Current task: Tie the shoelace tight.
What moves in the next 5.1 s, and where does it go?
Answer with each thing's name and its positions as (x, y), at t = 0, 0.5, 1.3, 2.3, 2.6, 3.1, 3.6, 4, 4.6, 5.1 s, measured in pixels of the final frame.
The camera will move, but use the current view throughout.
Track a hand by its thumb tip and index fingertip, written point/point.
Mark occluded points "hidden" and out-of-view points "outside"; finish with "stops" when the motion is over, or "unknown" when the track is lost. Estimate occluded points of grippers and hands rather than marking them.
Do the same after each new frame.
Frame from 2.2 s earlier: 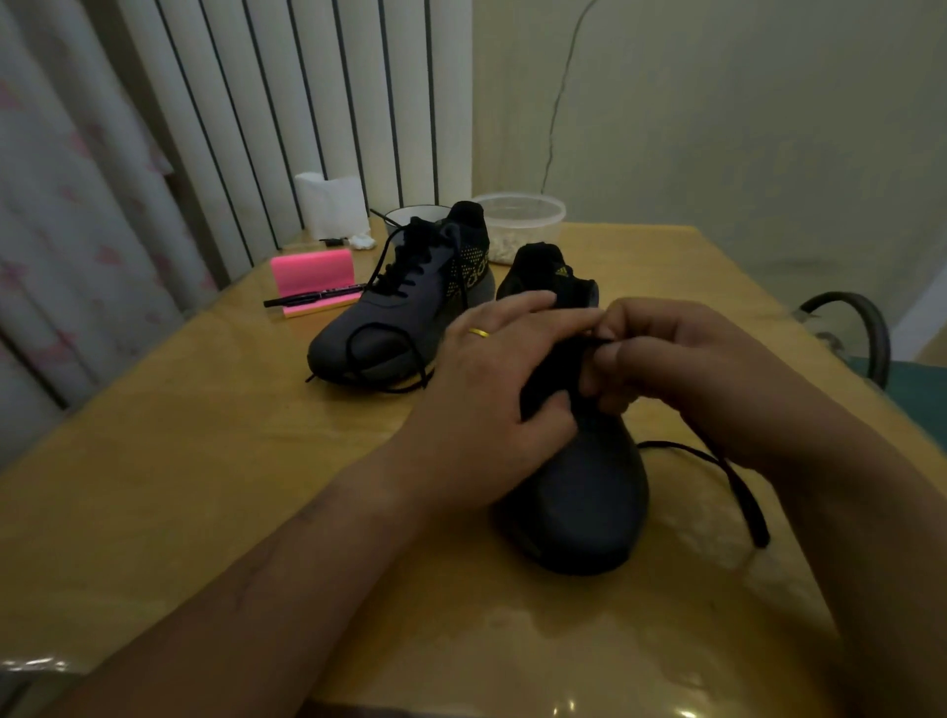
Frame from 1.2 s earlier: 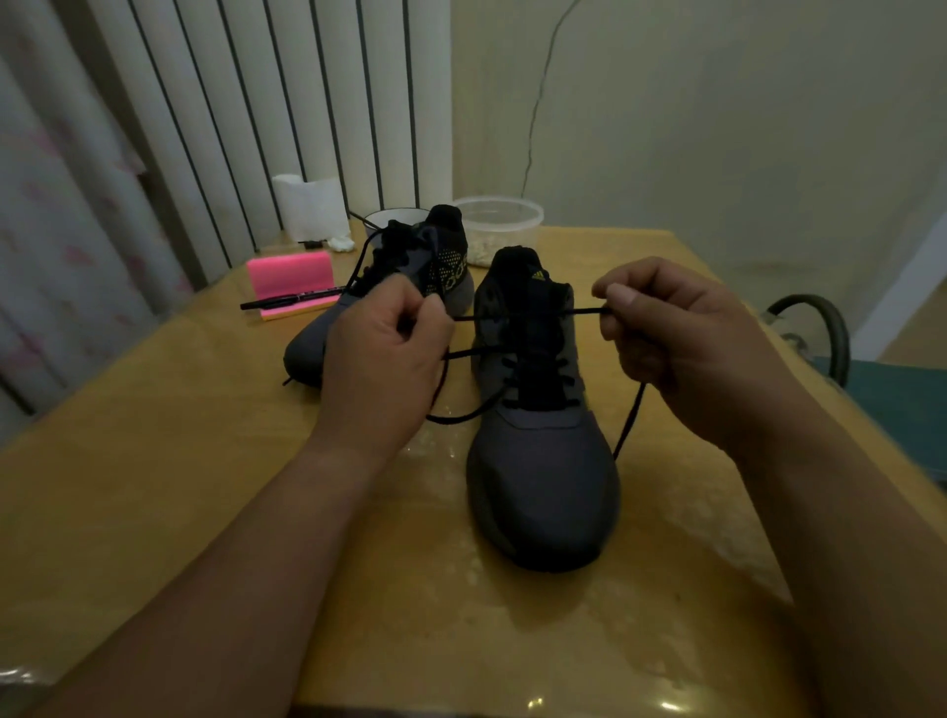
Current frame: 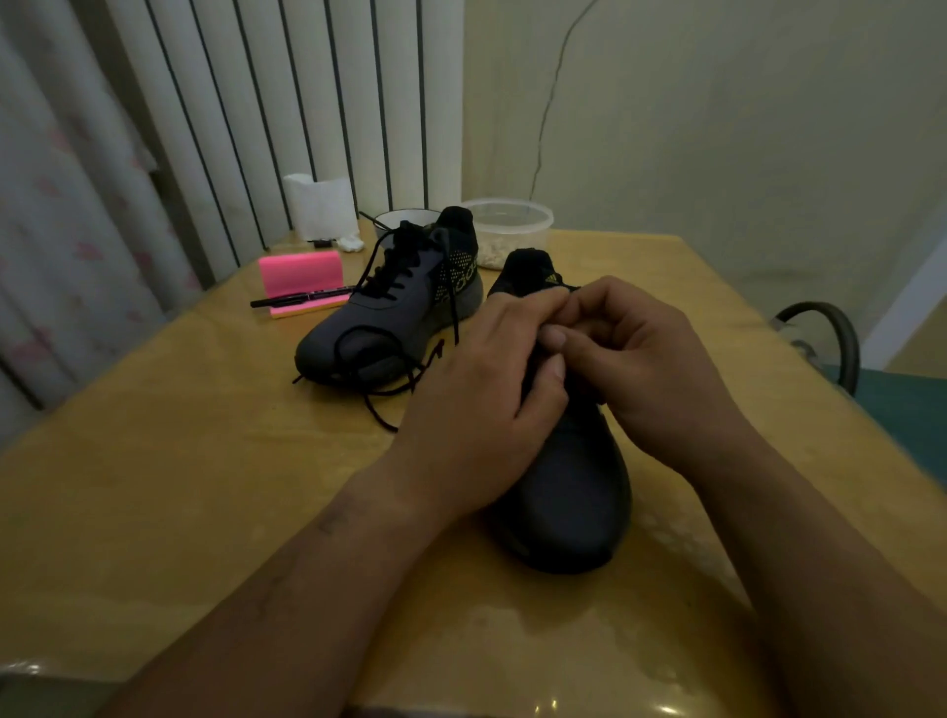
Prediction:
dark gray sneaker: (565, 437) (548, 418) (566, 422) (555, 422) stops
black shoelace: (545, 352) (545, 372) (566, 376) (561, 374) (560, 375) (555, 376) stops
left hand: (558, 356)/(559, 301) (499, 309)/(506, 315) (517, 291)/(529, 298) (537, 340)/(538, 346) (532, 342)/(532, 349) (527, 340)/(528, 346) (520, 338)/(538, 332) (530, 341)/(534, 346) (525, 345)/(532, 348) (534, 345)/(537, 352)
right hand: (550, 340)/(556, 337) (573, 278)/(565, 264) (579, 273)/(555, 280) (579, 270)/(558, 283) (582, 269)/(560, 287) (579, 275)/(555, 285) stops

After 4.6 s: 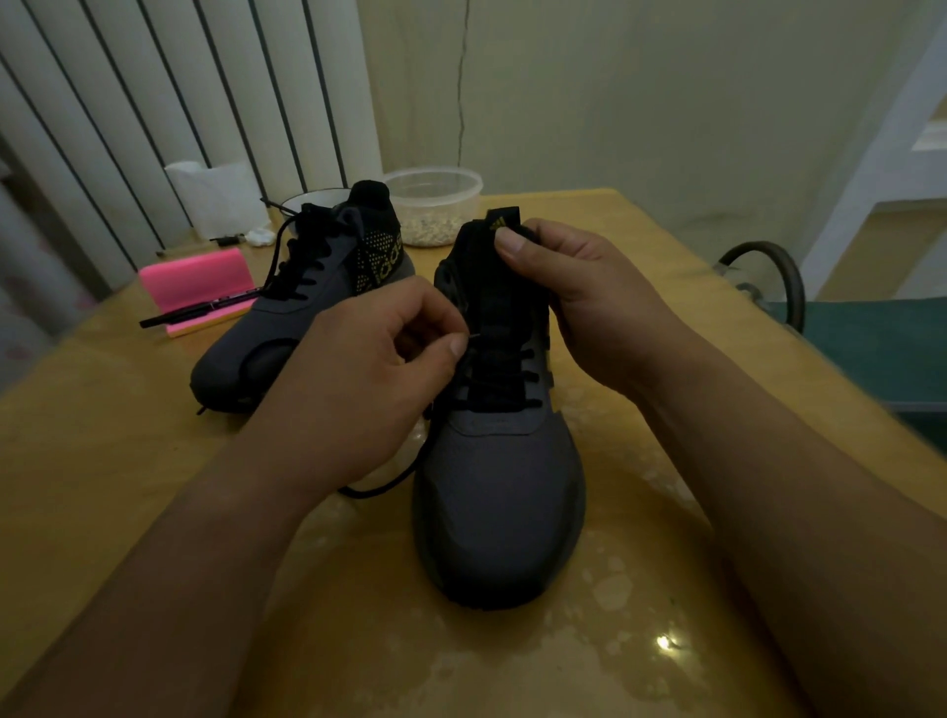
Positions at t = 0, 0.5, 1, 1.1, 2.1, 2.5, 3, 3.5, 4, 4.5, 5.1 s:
black shoelace: (494, 372) (494, 373) (500, 374) (502, 374) (496, 364) (496, 360) (494, 356) (509, 348) (511, 341) (510, 340) (565, 365)
left hand: (456, 336)/(463, 340) (466, 336)/(470, 344) (479, 334)/(486, 333) (486, 335)/(490, 339) (470, 325)/(473, 334) (432, 316)/(452, 336) (353, 255)/(414, 250) (409, 301)/(446, 265) (437, 336)/(463, 287) (495, 371)/(459, 324) (560, 297)/(581, 222)
right hand: (508, 246)/(479, 254) (503, 249)/(479, 260) (494, 250)/(479, 265) (489, 248)/(475, 262) (542, 313)/(532, 339) (568, 286)/(567, 332) (707, 226)/(711, 260) (712, 240)/(735, 273) (826, 226)/(814, 253) (814, 230)/(804, 249) (627, 248)/(547, 285)

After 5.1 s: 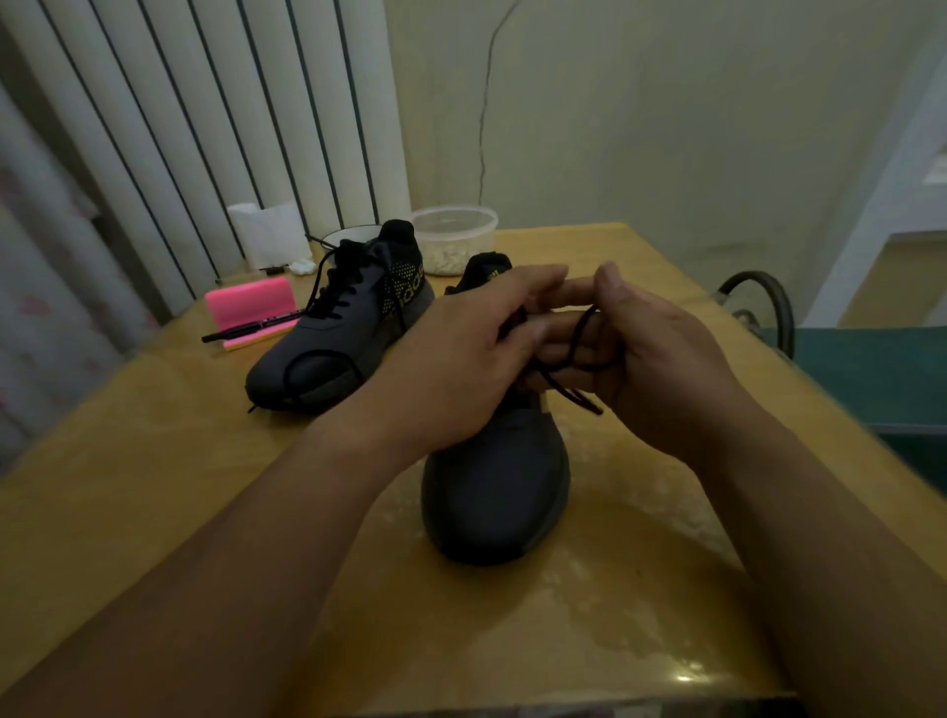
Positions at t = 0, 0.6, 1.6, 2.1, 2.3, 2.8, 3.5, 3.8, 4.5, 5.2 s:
black shoelace: (549, 370) (539, 357) (527, 371) (520, 368) (522, 361) (520, 363) (521, 357) (518, 352) stops
left hand: (542, 314)/(560, 255) (522, 326)/(534, 299) (475, 332)/(500, 326) (491, 331)/(500, 342) (499, 338)/(500, 347) (496, 346)/(503, 354) (508, 334)/(521, 337) (482, 324)/(503, 327) (451, 328)/(483, 331) (455, 353)/(467, 332)
right hand: (598, 275)/(536, 305) (571, 280)/(580, 354) (540, 288)/(522, 276) (537, 320)/(541, 317) (553, 324)/(555, 320) (552, 320)/(553, 317) (533, 343)/(536, 351) (600, 270)/(605, 280) (631, 260)/(650, 282) (593, 297)/(590, 309)

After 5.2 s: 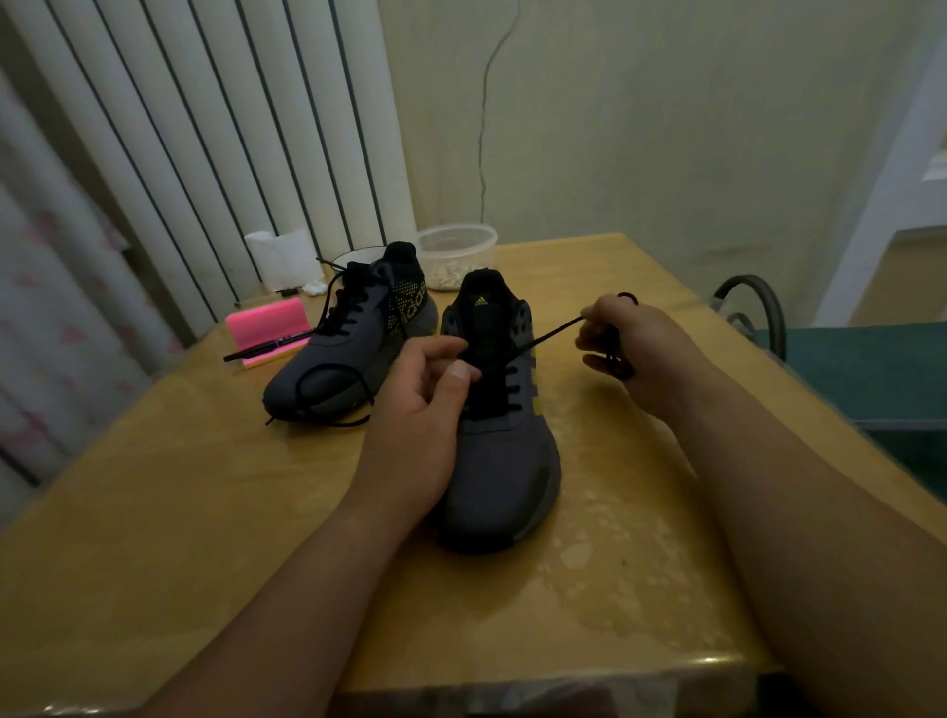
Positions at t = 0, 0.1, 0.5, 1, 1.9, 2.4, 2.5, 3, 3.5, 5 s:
dark gray sneaker: (494, 417) (491, 418) (491, 418) (482, 413) (490, 442) (484, 420) stops
black shoelace: (507, 361) (500, 366) (486, 373) (480, 365) (526, 439) (498, 380) (496, 379) (472, 382) stops
left hand: (450, 362)/(460, 343) (437, 365)/(442, 339) (427, 377)/(416, 403) (395, 303)/(396, 339) (494, 410)/(522, 402) (443, 315)/(430, 283) (464, 312)/(440, 292) (428, 334)/(446, 355) (428, 327)/(442, 358) (421, 333)/(425, 372)
right hand: (581, 306)/(579, 318) (570, 303)/(575, 314) (562, 269)/(559, 268) (490, 269)/(507, 292) (460, 344)/(437, 347) (512, 329)/(503, 357) (508, 326)/(491, 346) (473, 355)/(468, 356) (469, 352)/(462, 355) (479, 354)/(471, 366)

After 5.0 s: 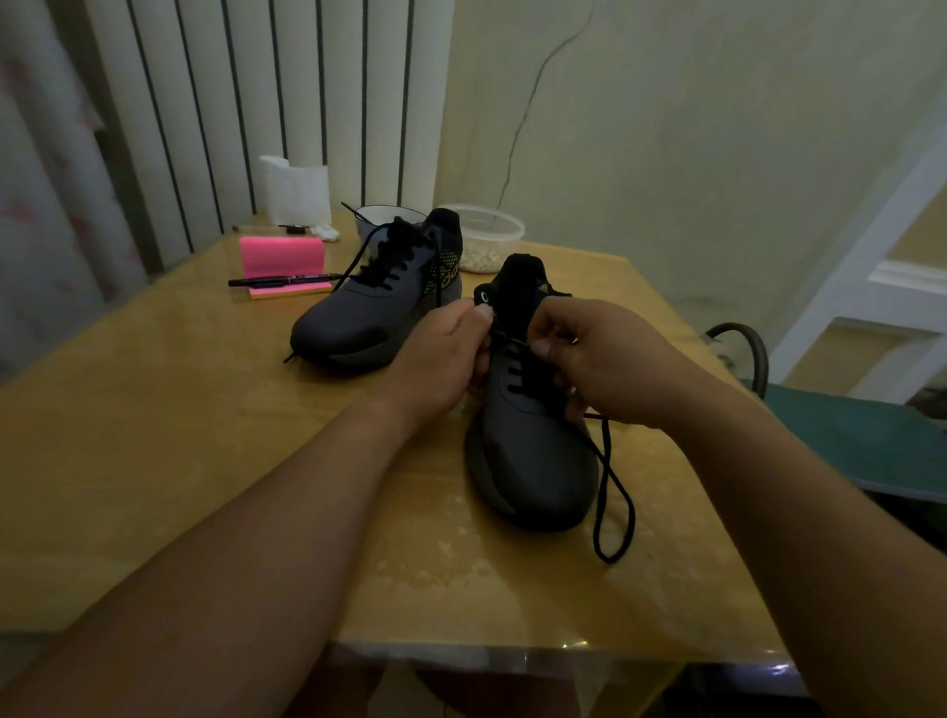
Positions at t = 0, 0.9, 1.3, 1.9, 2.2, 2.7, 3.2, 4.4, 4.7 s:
dark gray sneaker: (525, 404) (528, 396) (528, 396) (528, 396) (528, 396) (534, 400) (549, 402) stops
black shoelace: (530, 364) (525, 357) (542, 340) (536, 347) (539, 349) (536, 355) (571, 342) (597, 330) (600, 300)
left hand: (487, 306)/(484, 344) (456, 284)/(470, 316) (488, 311)/(466, 335) (298, 247)/(298, 262) (334, 238)/(325, 258) (529, 383)/(497, 397) (507, 306)/(509, 251) (615, 273)/(620, 290) (591, 292)/(600, 317)
right hand: (542, 339)/(535, 349) (532, 331)/(525, 310) (606, 237)/(599, 216) (582, 353)/(573, 361) (614, 314)/(603, 339) (573, 384)/(578, 417) (656, 289)/(633, 291) (589, 279)/(597, 338) (577, 334)/(566, 365)

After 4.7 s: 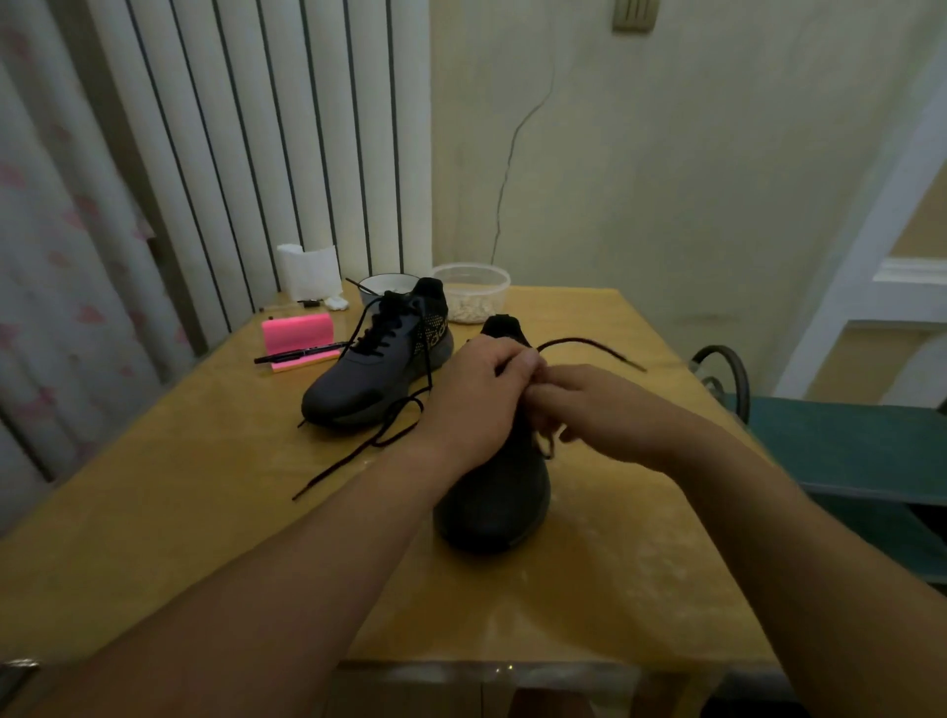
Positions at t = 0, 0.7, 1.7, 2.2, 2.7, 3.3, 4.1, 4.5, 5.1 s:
dark gray sneaker: (500, 452) (493, 437) (487, 437) stops
black shoelace: (540, 355) (515, 394) (501, 404) (499, 403) (496, 405) (495, 406) (495, 401) (495, 396) (481, 383)
left hand: (530, 350)/(543, 369) (528, 344)/(507, 354) (505, 324)/(510, 336) (507, 325)/(508, 338) (511, 328)/(503, 343) (514, 332)/(504, 344) (494, 377)/(495, 370) (467, 351)/(469, 358) (440, 279)/(448, 288)
right hand: (524, 385)/(520, 411) (560, 334)/(542, 333) (555, 368)/(547, 372) (532, 383)/(527, 387) (526, 380)/(520, 382) (513, 369)/(502, 379) (507, 383)/(500, 384) (522, 378)/(509, 381) (470, 305)/(454, 303)

